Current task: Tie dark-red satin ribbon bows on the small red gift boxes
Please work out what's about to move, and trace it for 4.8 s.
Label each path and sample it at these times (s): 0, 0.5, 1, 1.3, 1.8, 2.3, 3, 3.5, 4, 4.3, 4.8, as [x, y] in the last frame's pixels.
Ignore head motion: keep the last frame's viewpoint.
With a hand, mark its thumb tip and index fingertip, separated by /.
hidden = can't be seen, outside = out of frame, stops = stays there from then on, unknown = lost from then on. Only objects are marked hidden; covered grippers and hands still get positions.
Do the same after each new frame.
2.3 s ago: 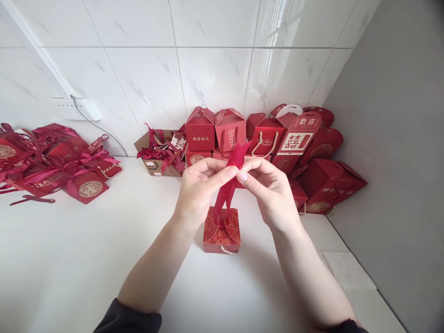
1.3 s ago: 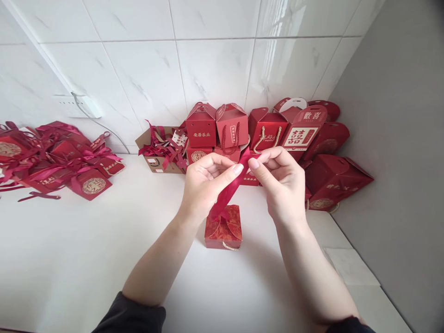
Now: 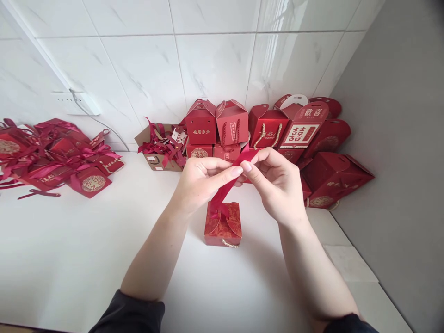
small red patterned gift box: [223, 225] [223, 225] [229, 230] [238, 234] [240, 234] [241, 233] [242, 232] [242, 234] [242, 235] [241, 235] [234, 230]
dark-red satin ribbon: [229, 182] [255, 177] [260, 183] [260, 187] [258, 186] [255, 184] [257, 183] [259, 183] [257, 184] [259, 184] [285, 170]
left hand: [245, 169]/[246, 173] [242, 208]/[244, 210] [234, 226]/[230, 210] [245, 236]/[235, 222] [247, 239]/[243, 225] [239, 239]/[243, 228] [241, 239]/[247, 229] [242, 235]/[248, 228] [243, 231]/[247, 229] [242, 232]/[246, 229] [242, 223]/[237, 221]
right hand: [243, 168]/[247, 171] [272, 157]/[273, 171] [283, 154]/[285, 171] [277, 157]/[279, 174] [277, 150]/[280, 169] [263, 159]/[271, 174] [269, 157]/[274, 175] [268, 157]/[271, 173] [264, 159]/[273, 176] [272, 156]/[277, 176] [322, 138]/[312, 158]

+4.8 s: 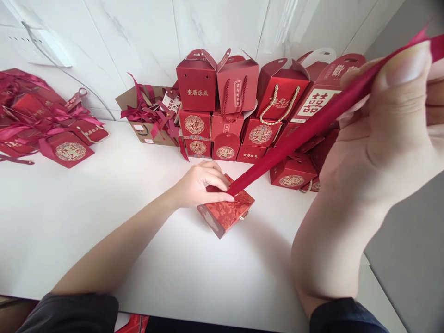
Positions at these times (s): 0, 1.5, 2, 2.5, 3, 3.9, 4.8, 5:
small red patterned gift box: [226, 209] [235, 222] [234, 223] [233, 222] [235, 221] [245, 210] [231, 225] [228, 229]
dark-red satin ribbon: [309, 128] [240, 176] [239, 196] [239, 193] [242, 194] [227, 205] [202, 220] [196, 224]
left hand: [235, 202]/[230, 200] [243, 217]/[241, 215] [242, 216]/[238, 215] [243, 216]/[241, 216] [243, 217]/[241, 215] [244, 209]/[232, 216] unknown
right hand: [397, 58]/[369, 96] [271, 125]/[268, 120] [251, 210]/[246, 208] [246, 199]/[246, 205] [247, 197]/[243, 201] [221, 230]/[212, 231] [211, 219]/[206, 221] [236, 185]/[229, 194]

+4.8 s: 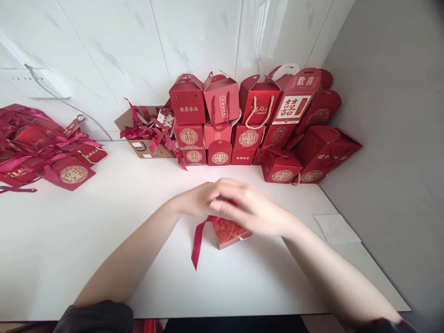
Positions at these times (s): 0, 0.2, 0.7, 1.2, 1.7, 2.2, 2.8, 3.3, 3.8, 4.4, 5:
small red patterned gift box: [233, 220] [230, 223] [229, 227] [228, 232] [231, 233] [223, 236] [225, 235] [229, 229] [235, 210] stops
dark-red satin ribbon: [207, 219] [202, 222] [211, 225] [214, 224] [218, 222] [223, 230] [235, 238] [238, 230] [235, 215] stops
right hand: [214, 212]/[210, 216] [231, 183]/[227, 192] [224, 204]/[230, 206] [229, 207]/[239, 222] [235, 212]/[245, 211] [242, 268]/[242, 272] [244, 264]/[244, 273] [240, 203]/[235, 206] [241, 196]/[237, 201] [239, 197]/[234, 200] [240, 199]/[240, 202]

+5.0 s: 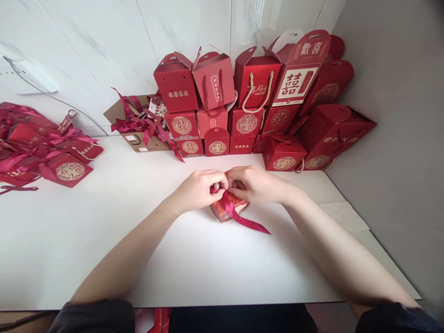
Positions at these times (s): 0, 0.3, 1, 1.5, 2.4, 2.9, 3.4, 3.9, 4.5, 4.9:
small red patterned gift box: [230, 203] [229, 203] [229, 203] [230, 203] [215, 214] [216, 227] [220, 225] [214, 223] stops
dark-red satin ribbon: [230, 207] [230, 207] [230, 209] [231, 208] [219, 200] [217, 215] [221, 211] [218, 201] [227, 180] [236, 160]
left hand: [219, 190]/[224, 192] [218, 190]/[223, 192] [220, 191]/[224, 191] [221, 190]/[225, 196] [216, 199]/[209, 207] [214, 218]/[210, 223] [220, 221]/[224, 217] [204, 183]/[211, 172] [215, 208]/[226, 196] [218, 171]/[221, 176]
right hand: [236, 190]/[235, 193] [238, 192]/[237, 193] [235, 190]/[235, 194] [237, 190]/[237, 194] [219, 206]/[230, 204] [225, 206]/[237, 209] [235, 203]/[232, 203] [238, 182]/[236, 171] [225, 177]/[228, 188] [267, 121]/[255, 139]

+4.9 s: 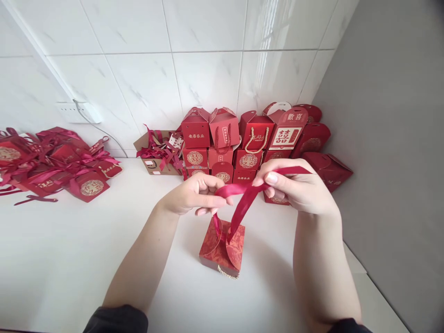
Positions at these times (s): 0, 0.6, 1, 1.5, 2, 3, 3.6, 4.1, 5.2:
small red patterned gift box: [222, 247] [222, 247] [222, 247] [222, 247] [222, 247] [235, 232] stops
dark-red satin ribbon: [243, 196] [230, 177] [236, 182] [233, 182] [257, 190] [254, 185] [254, 189] [240, 210] [240, 213]
left hand: [229, 203]/[230, 206] [232, 159]/[229, 185] [244, 167]/[247, 186] [238, 166]/[247, 186] [250, 195]/[259, 213] [239, 232]/[241, 228] [240, 230]/[243, 227] [241, 230]/[239, 229] [241, 218]/[244, 228]
right hand: [263, 175]/[256, 184] [248, 158]/[234, 161] [237, 162]/[235, 154] [234, 162]/[235, 161] [269, 168]/[267, 170] [263, 161]/[261, 162] [272, 150]/[258, 158] [248, 186]/[250, 196] [242, 208]/[261, 219]

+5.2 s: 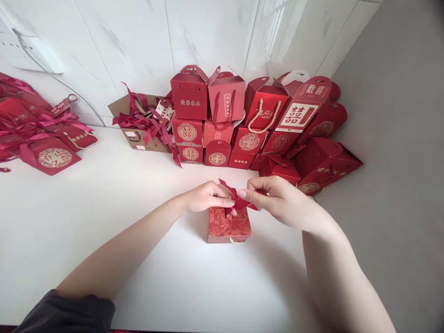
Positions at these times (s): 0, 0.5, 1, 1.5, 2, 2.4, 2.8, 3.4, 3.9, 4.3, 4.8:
small red patterned gift box: [229, 223] [236, 217] [226, 224] [225, 224] [216, 230] [217, 229] [219, 228] [224, 211] [225, 207] stops
dark-red satin ribbon: [236, 201] [228, 204] [221, 209] [227, 208] [221, 223] [221, 222] [230, 228] [218, 210] [219, 210] [219, 208] [222, 207]
left hand: [236, 205]/[237, 216] [236, 207]/[221, 216] [230, 216]/[223, 215] [233, 219]/[227, 219] [222, 222]/[223, 225] [217, 216]/[224, 223] [226, 225]/[228, 223] [218, 193]/[222, 194] [221, 189]/[223, 190] [220, 192]/[220, 193] [220, 190]/[219, 192]
right hand: [241, 195]/[260, 209] [182, 243]/[193, 246] [230, 188]/[227, 192] [231, 203]/[240, 203] [234, 245]/[242, 246] [237, 246]/[240, 255] [238, 249]/[241, 256] [232, 194]/[228, 196] [230, 191]/[225, 194] [236, 191]/[229, 192] [233, 190]/[230, 184]

